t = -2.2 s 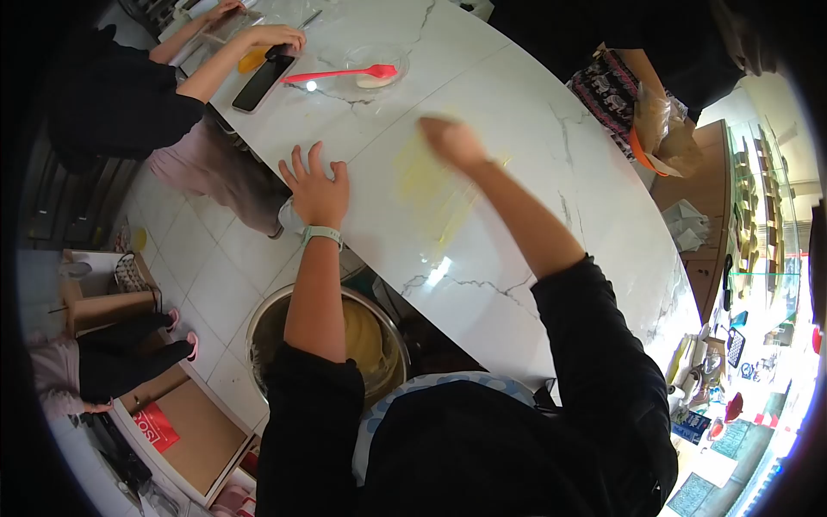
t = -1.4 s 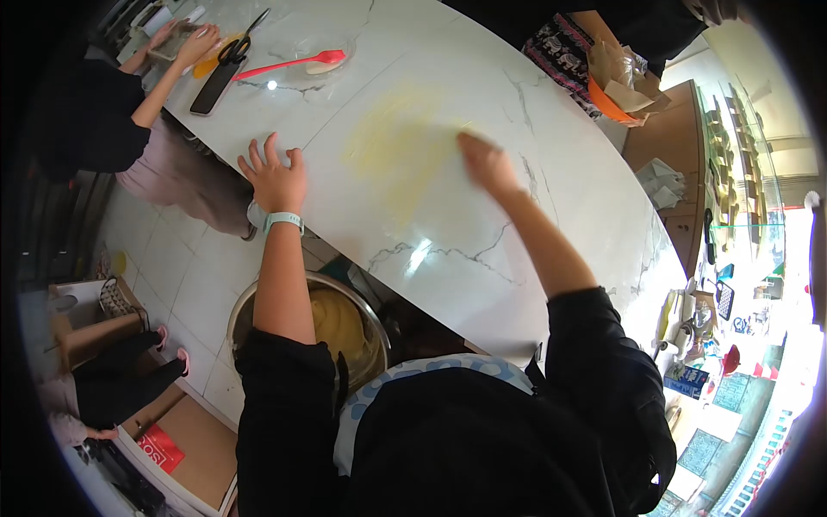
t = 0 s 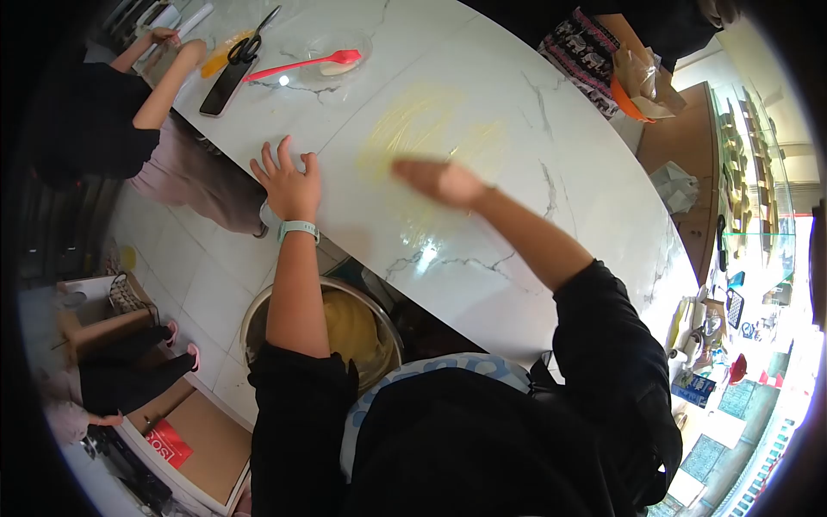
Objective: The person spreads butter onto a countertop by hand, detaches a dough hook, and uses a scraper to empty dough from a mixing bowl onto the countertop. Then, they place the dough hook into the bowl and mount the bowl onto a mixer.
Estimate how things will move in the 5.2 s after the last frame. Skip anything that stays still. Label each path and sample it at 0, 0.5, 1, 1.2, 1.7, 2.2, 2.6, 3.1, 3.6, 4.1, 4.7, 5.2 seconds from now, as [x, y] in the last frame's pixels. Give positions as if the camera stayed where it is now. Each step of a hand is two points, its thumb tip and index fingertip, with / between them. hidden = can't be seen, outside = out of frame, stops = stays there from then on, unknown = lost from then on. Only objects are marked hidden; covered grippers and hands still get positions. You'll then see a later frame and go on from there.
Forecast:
small yellow butter lump: hidden hidden hidden hidden hidden [481, 197] [465, 212] [512, 213] stops
right hand: [416, 182]/[399, 169] [463, 142]/[452, 128] [502, 124]/[497, 110] [419, 199]/[404, 185] [363, 145]/[347, 134] [501, 214]/[488, 197] [492, 241]/[495, 178] [512, 243]/[522, 204] [411, 166]/[420, 132] [362, 152]/[370, 116] [443, 231]/[473, 185] [427, 208]/[435, 166]

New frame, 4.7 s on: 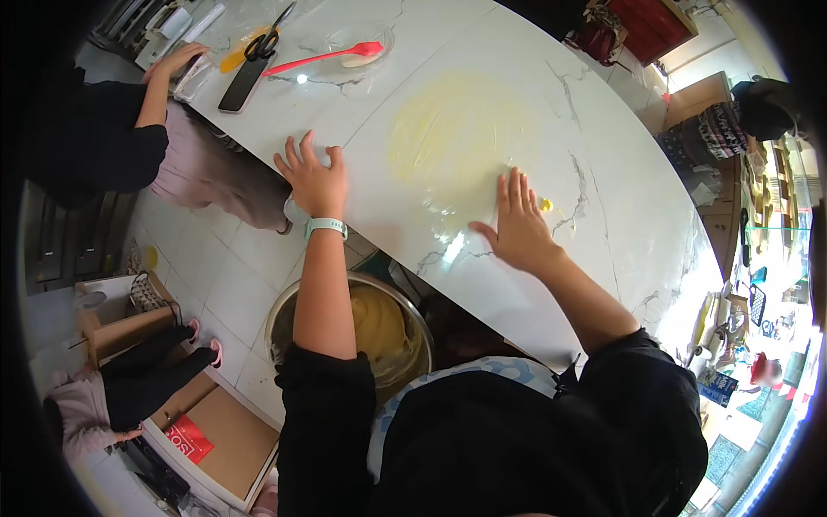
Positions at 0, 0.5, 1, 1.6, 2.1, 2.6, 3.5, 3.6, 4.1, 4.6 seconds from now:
metal spiral dough hook: hidden hidden hidden hidden [303, 369] [303, 369] [316, 354] [321, 344] [313, 356] [310, 365]
left hand: [330, 150]/[311, 135] [329, 150]/[309, 135] [331, 149]/[312, 134] [332, 149]/[311, 134] [289, 326]/[330, 294] [267, 363]/[301, 335] [356, 371]/[348, 356] [356, 370]/[351, 359] [346, 375]/[344, 374] [329, 401]/[328, 397]
right hand: [475, 224]/[505, 176] [458, 200]/[466, 158] [441, 263]/[432, 218] [500, 150]/[499, 128] [338, 365]/[323, 332] [305, 411]/[281, 387] [353, 362]/[360, 359] [363, 343]/[366, 337] [339, 349]/[339, 354] [313, 365]/[315, 367]

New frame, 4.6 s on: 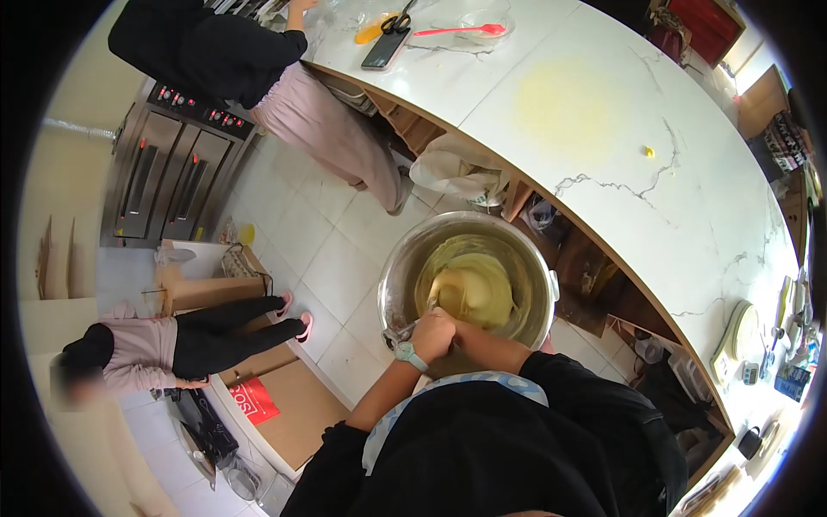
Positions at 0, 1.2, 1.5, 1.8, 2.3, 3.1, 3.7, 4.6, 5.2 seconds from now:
metal spiral dough hook: [430, 302] [451, 346] [433, 349] [431, 356] [434, 356] [435, 342] [442, 310] [500, 333] [449, 305]
left hand: [445, 340]/[444, 336] [418, 367]/[413, 366] [416, 369]/[411, 364] [405, 371]/[409, 362] [386, 355]/[388, 352] [408, 348]/[402, 348] [389, 353]/[383, 359] [485, 389]/[443, 399] [449, 374]/[402, 390]
right hand: [423, 319]/[424, 323] [448, 307]/[447, 310] [436, 309]/[435, 316] [433, 320]/[430, 321] [468, 336]/[458, 314] [451, 336]/[450, 320] [430, 265]/[432, 264] [482, 255]/[481, 240] [448, 258]/[441, 235]

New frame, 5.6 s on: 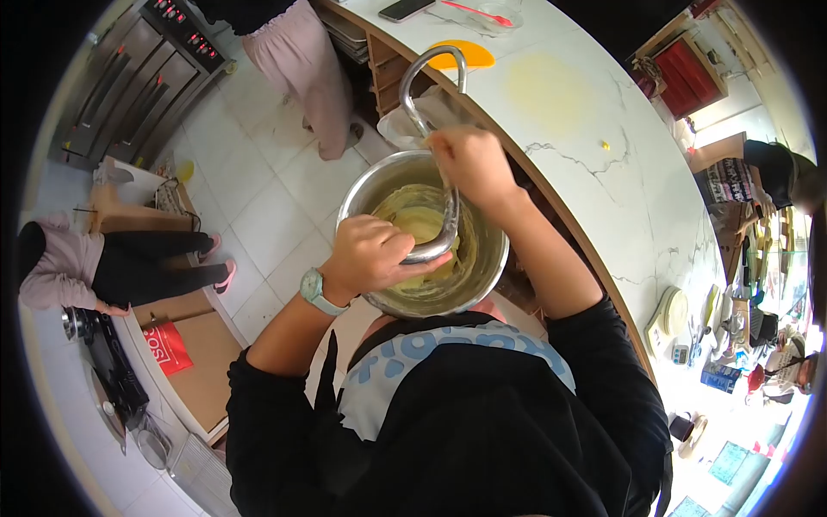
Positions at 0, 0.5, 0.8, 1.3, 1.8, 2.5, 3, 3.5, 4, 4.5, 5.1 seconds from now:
metal spiral dough hook: [447, 181] [373, 171] [375, 178] [443, 188] [442, 195] [452, 175] [441, 177] [444, 176] [441, 182] [447, 182] [453, 182]
left hand: [438, 254]/[390, 261] [363, 241]/[328, 250] [363, 269]/[328, 261] [400, 291]/[346, 285] [406, 250]/[359, 263] [401, 254]/[338, 274] [369, 254]/[330, 263] [396, 245]/[347, 266] [402, 242]/[346, 264] [406, 249]/[356, 267] [412, 260]/[355, 277]
right hand: [440, 145]/[437, 142] [419, 244]/[415, 230] [423, 236]/[417, 229] [412, 101]/[387, 102] [458, 147]/[434, 160] [471, 117]/[463, 116] [488, 122]/[444, 124] [472, 150]/[453, 185] [451, 188]/[451, 194] [446, 214]/[444, 211] [452, 232]/[444, 206]

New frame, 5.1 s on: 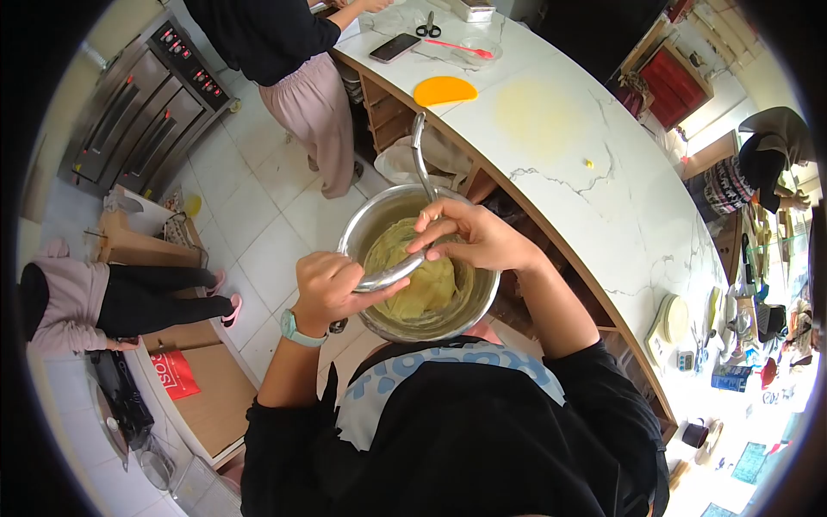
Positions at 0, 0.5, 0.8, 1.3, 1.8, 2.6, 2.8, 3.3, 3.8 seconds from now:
metal spiral dough hook: [430, 207] [423, 225] [409, 222] [374, 231] [351, 225] [373, 223] [375, 235] [408, 228] [406, 245]
left hand: [398, 279]/[347, 294] [384, 292]/[337, 306] [370, 290]/[328, 306] [325, 295]/[293, 313] [308, 289]/[287, 294] [341, 291]/[315, 309] [347, 292]/[321, 306] [373, 279]/[339, 289] [383, 276]/[342, 288]
right hand: [432, 251]/[424, 229] [462, 191]/[451, 190] [428, 218]/[424, 211] [427, 246]/[423, 242] [396, 262]/[382, 235] [429, 258]/[433, 257] [425, 263]/[428, 262] [405, 186]/[401, 193] [422, 213]/[422, 218]

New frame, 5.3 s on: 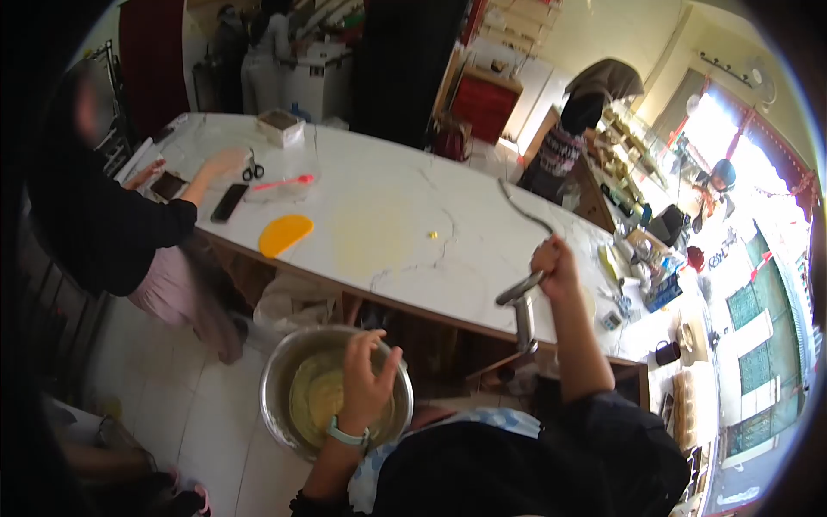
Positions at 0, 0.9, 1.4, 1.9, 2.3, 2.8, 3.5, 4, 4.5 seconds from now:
metal spiral dough hook: [540, 265] [537, 257] [528, 250] stops
orange plastic dough scraper: [284, 234] [284, 234] [281, 236] [290, 229] [518, 364] outside outside outside outside
left hand: [399, 353]/[385, 335] [353, 312]/[346, 291] [269, 254]/[254, 257] [281, 239]/[272, 240] [504, 363]/[503, 360] [588, 472]/[583, 476] outside stops
right hand: [555, 233]/[557, 249] [551, 237]/[552, 244] [543, 232]/[543, 238] [562, 261]/[558, 264] [541, 397]/[530, 388] outside outside outside outside

